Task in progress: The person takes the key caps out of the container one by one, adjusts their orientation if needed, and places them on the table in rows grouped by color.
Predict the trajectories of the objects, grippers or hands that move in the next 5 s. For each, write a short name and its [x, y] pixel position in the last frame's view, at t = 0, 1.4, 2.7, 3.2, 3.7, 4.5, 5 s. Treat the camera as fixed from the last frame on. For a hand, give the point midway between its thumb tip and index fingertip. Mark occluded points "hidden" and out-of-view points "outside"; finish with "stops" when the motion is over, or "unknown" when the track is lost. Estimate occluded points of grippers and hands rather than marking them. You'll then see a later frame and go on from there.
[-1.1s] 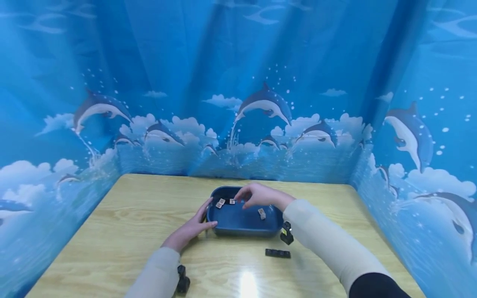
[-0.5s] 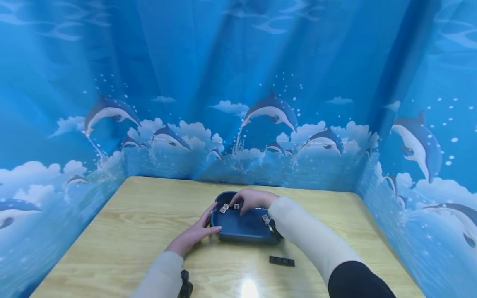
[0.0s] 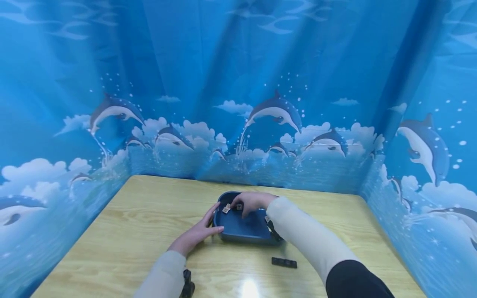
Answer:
black key cap: hidden hidden hidden [269, 222] [269, 217] [287, 235] [299, 248]
right hand: [234, 214] [253, 233] [262, 234] [267, 230] [266, 220] [285, 236] [298, 250]

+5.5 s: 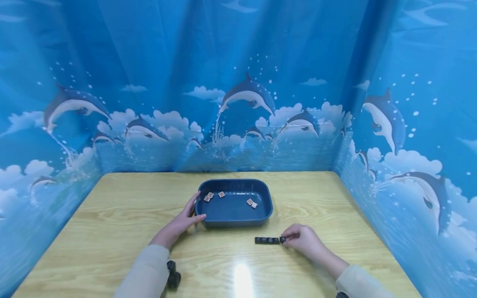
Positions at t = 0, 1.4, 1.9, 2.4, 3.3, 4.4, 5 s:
right hand: [282, 242] [280, 243] [282, 229] [269, 207] [253, 205] [252, 210] [255, 205]

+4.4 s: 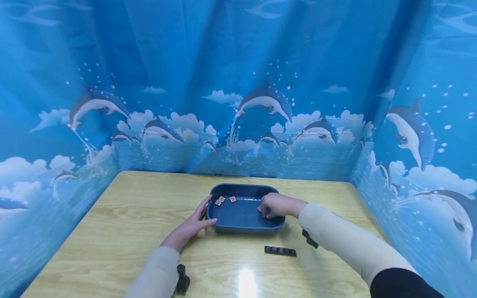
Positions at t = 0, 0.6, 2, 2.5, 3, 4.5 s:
pale pink key cap: [265, 213] [270, 209] [270, 247] [270, 256] [268, 259] [268, 260]
right hand: [264, 217] [267, 212] [269, 249] [268, 258] [266, 262] [269, 227]

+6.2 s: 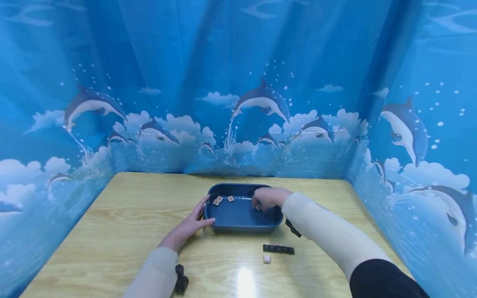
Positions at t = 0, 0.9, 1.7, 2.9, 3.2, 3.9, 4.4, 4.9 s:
pale pink key cap: [259, 207] [264, 208] [274, 198] [284, 227] [281, 234] [276, 252] [274, 257] [273, 257]
right hand: [257, 210] [261, 210] [272, 200] [280, 231] [279, 236] [276, 254] [273, 260] [272, 260]

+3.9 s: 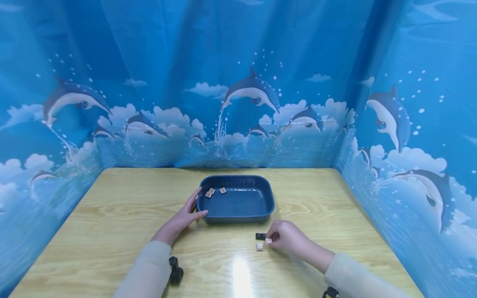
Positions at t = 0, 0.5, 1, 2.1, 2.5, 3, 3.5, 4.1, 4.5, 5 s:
right hand: [268, 243] [266, 248] [265, 248] [265, 249] [264, 249] [263, 245] [258, 225] [238, 205] [231, 197] [224, 196]

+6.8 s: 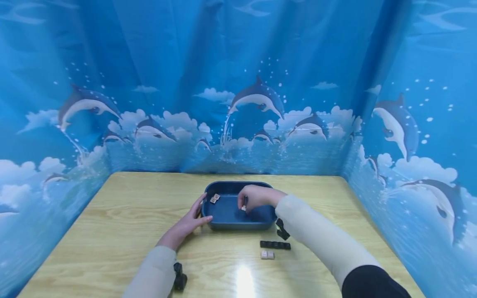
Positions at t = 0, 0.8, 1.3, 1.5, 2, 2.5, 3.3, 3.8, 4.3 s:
pale pink key cap: [244, 208] [257, 210] [271, 222] [274, 227] [278, 243] [278, 252] stops
right hand: [242, 211] [255, 215] [267, 226] [272, 230] [277, 245] [276, 255] stops

